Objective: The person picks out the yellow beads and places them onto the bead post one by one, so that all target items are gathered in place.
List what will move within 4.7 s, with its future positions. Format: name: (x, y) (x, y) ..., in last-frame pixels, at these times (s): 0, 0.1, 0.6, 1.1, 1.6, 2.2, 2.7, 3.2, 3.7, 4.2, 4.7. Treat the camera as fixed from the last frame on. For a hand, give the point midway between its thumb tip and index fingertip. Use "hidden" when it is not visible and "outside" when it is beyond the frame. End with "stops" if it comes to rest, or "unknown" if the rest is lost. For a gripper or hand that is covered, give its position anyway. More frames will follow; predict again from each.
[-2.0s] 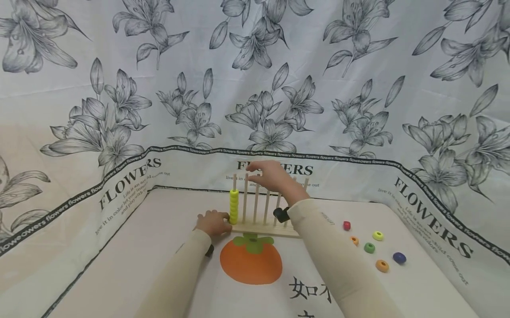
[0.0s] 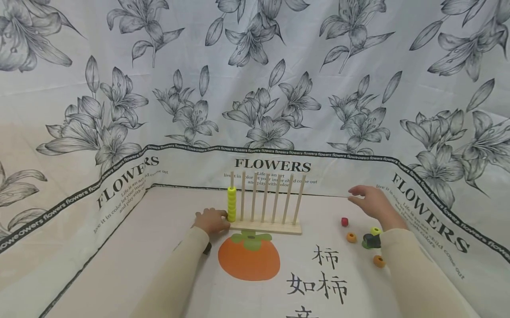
yellow bead: (375, 231) (375, 231) (375, 231) (375, 231) (375, 231) (375, 231) (371, 224) (349, 204) (325, 184) (313, 175) (295, 169)
right hand: (355, 195) (358, 198) (367, 209) (374, 220) (377, 228) (380, 231) (375, 225) (352, 205) (330, 185) (318, 175) (301, 169)

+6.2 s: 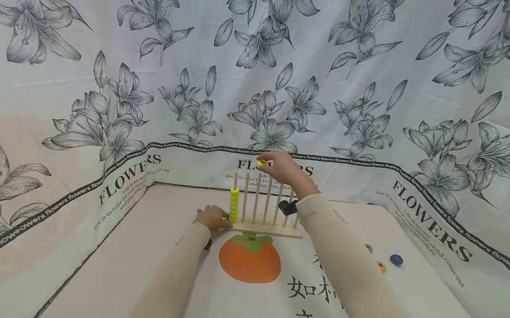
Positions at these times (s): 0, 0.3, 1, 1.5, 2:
yellow bead: (261, 163) (254, 163) (241, 167) (236, 170) hidden
right hand: (265, 163) (260, 163) (247, 166) (241, 169) unknown

